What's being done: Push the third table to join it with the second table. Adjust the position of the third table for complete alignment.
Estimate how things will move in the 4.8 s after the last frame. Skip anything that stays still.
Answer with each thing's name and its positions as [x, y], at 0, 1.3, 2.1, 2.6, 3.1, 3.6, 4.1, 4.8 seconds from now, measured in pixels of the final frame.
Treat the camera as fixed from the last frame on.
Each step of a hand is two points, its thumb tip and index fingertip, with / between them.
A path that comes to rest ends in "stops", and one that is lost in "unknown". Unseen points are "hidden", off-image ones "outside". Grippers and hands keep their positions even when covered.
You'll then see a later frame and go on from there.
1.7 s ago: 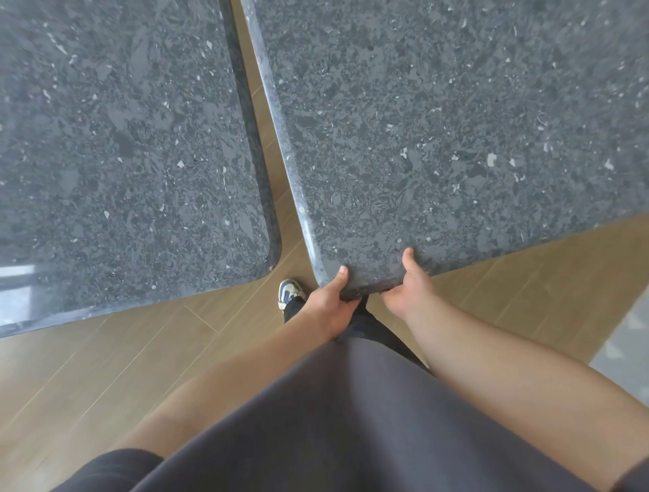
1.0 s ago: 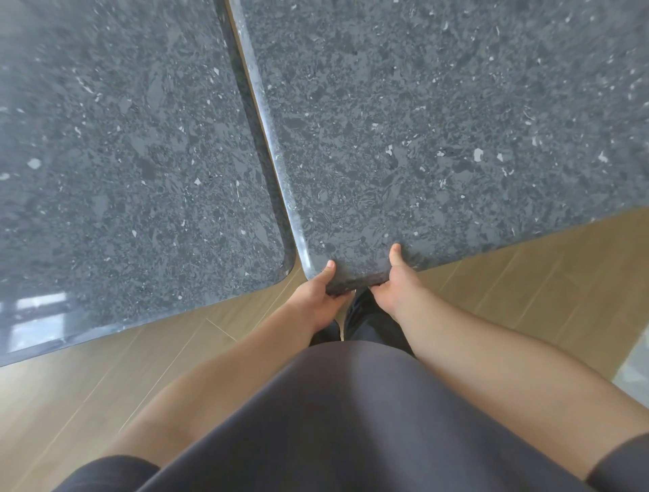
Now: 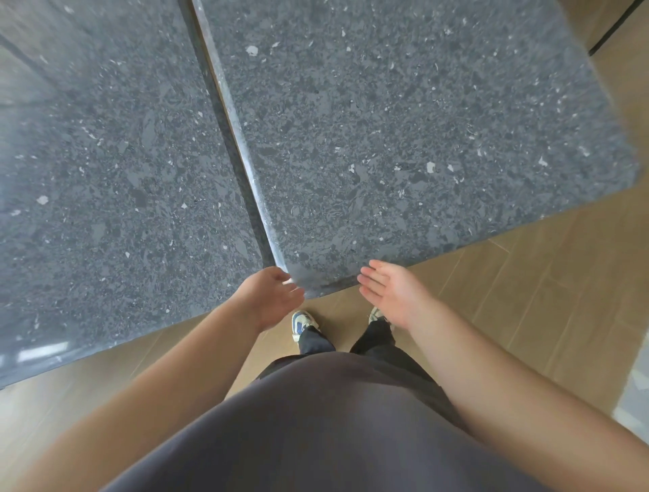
left hand: [287, 272]/[292, 277] outside outside outside outside outside outside outside
right hand: [375, 270]/[367, 267] outside outside outside outside outside outside outside

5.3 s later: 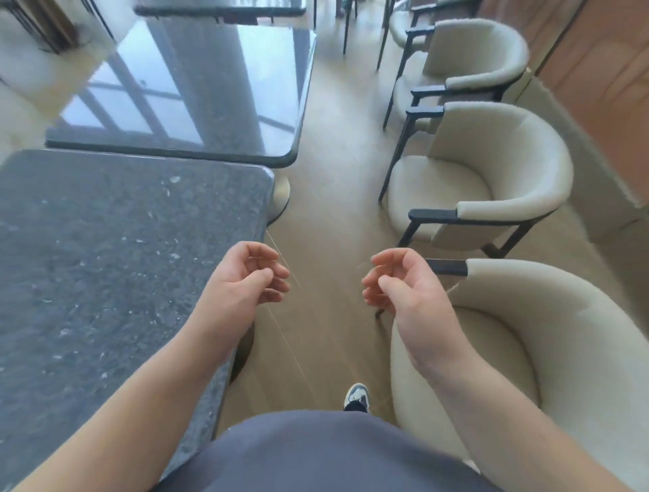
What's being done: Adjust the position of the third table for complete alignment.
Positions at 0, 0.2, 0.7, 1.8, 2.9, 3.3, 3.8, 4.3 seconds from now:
dark speckled stone-top square table: [96, 279] [96, 279] [96, 279] [96, 279] [96, 279] [96, 279] [111, 279] [105, 275]
left hand: [263, 272]/[275, 260] [263, 225]/[269, 213] [203, 174]/[206, 166] [261, 186]/[257, 180] [238, 220]/[245, 219] stops
right hand: [382, 281]/[371, 264] [365, 217]/[352, 203] [276, 151]/[261, 145] [275, 165]/[269, 168] [250, 180]/[257, 195] stops

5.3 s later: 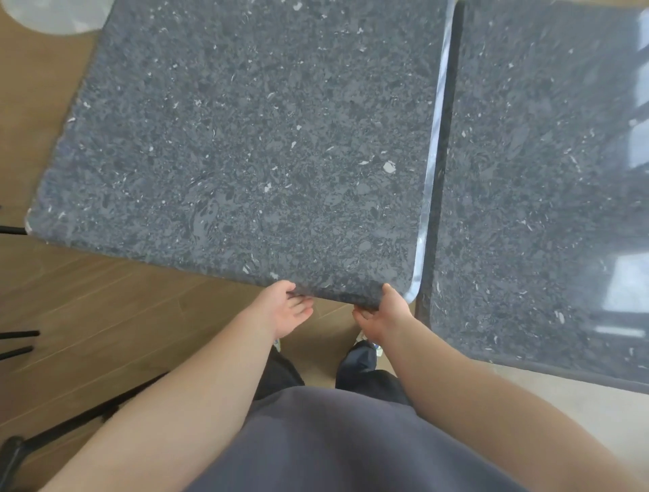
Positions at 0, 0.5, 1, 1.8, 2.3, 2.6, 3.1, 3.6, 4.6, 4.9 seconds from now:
dark speckled stone-top square table: [264, 112] [264, 112] [264, 112] [260, 123] [260, 116] [258, 117] [258, 118] [258, 119] [257, 123] [256, 127]
left hand: [297, 289]/[307, 294] [230, 287]/[238, 289] [255, 262]/[266, 275] [247, 250]/[264, 259] [249, 250]/[264, 260] [249, 251]/[264, 259] [247, 254]/[260, 261] [246, 254]/[260, 263] [245, 266]/[260, 274] [243, 271]/[259, 277]
right hand: [379, 281]/[374, 294] [336, 313]/[337, 319] [340, 293]/[330, 298] [342, 271]/[333, 272] [342, 272]/[334, 274] [342, 272]/[335, 276] [340, 274]/[334, 278] [339, 276]/[332, 278] [340, 287]/[331, 289] [339, 291]/[331, 293]

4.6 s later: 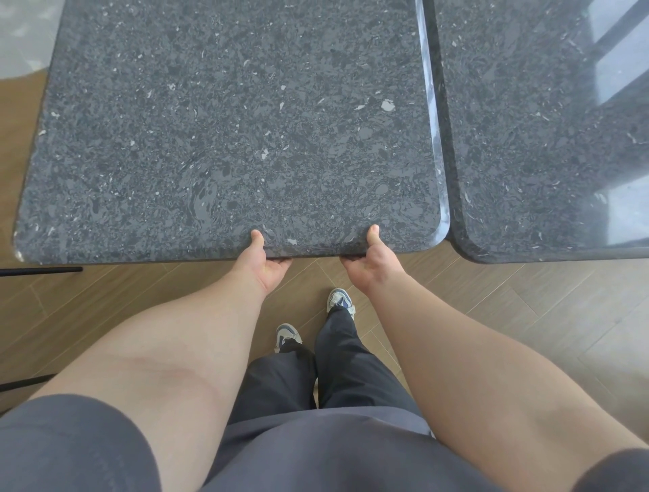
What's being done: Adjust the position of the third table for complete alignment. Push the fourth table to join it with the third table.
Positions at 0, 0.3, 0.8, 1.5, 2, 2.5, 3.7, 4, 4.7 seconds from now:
dark speckled stone-top square table: [238, 86] [238, 90] [238, 94] [239, 100] [233, 86] stops
left hand: [259, 227]/[277, 235] [259, 232]/[277, 238] [260, 239]/[277, 246] [260, 244]/[276, 249] [262, 245]/[278, 257] [273, 213]/[288, 211] [92, 38]/[130, 41] [98, 120]/[143, 122] outside
right hand: [364, 224]/[355, 234] [365, 228]/[356, 237] [365, 235]/[356, 244] [367, 240]/[356, 252] [367, 243]/[353, 250] [387, 250]/[380, 243] [289, 227]/[286, 192] [262, 357]/[255, 327] [69, 449]/[50, 424]

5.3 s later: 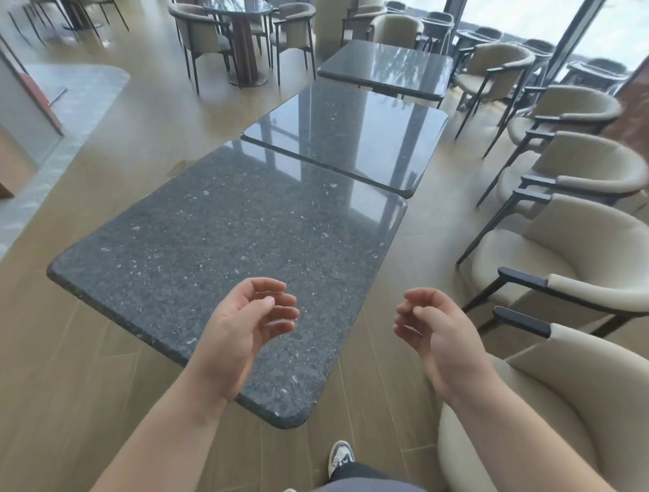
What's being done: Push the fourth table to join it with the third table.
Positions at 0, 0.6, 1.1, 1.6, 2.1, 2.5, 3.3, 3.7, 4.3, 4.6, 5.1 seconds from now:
dark speckled stone-top square table: [248, 238] [248, 238] [248, 238] [248, 238] [248, 238] [248, 238] [248, 238] [248, 238] [248, 238] [248, 238] [264, 236]
left hand: [269, 302]/[282, 291] [239, 272]/[255, 264] outside outside outside outside [71, 79]/[77, 79] [161, 82]/[165, 81] [220, 112]/[220, 117] [223, 132]/[225, 142] [237, 146]/[232, 155]
right hand: [415, 313]/[404, 301] [385, 299]/[377, 284] [137, 270]/[121, 254] outside outside [20, 126]/[12, 115] [80, 115]/[82, 105] [164, 110]/[166, 103] [201, 134]/[206, 132] [199, 147]/[201, 144] [197, 171]/[201, 174]

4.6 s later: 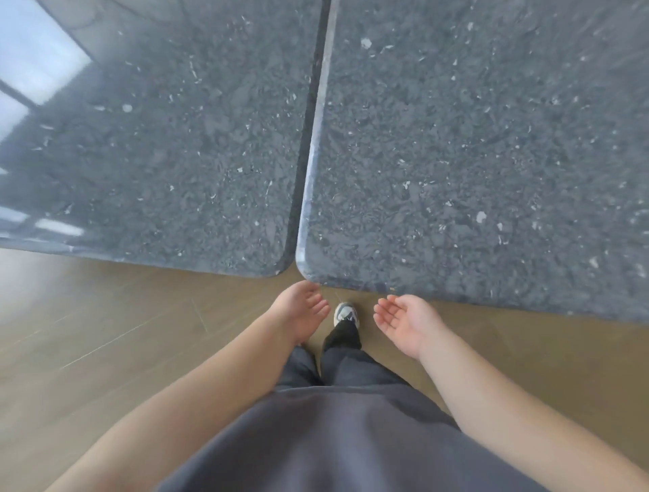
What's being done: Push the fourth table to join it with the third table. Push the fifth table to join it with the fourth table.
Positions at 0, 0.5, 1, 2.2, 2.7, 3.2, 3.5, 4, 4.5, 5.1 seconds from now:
dark speckled stone-top square table: [482, 117] [471, 130] [475, 128] [476, 128] [472, 133] [448, 132] [448, 132] [448, 132] [448, 132] hidden
left hand: [318, 288]/[312, 295] [330, 248]/[335, 264] [330, 256]/[334, 263] [328, 259]/[333, 268] [329, 258]/[335, 262] [320, 258]/[315, 264] [280, 238]/[289, 232] [4, 262]/outside outside outside
right hand: [394, 302]/[386, 300] [443, 268]/[425, 275] [443, 272]/[426, 279] [455, 273]/[430, 274] [455, 275]/[428, 279] [427, 273]/[419, 280] [415, 225]/[400, 216] [205, 191]/[176, 187] outside outside

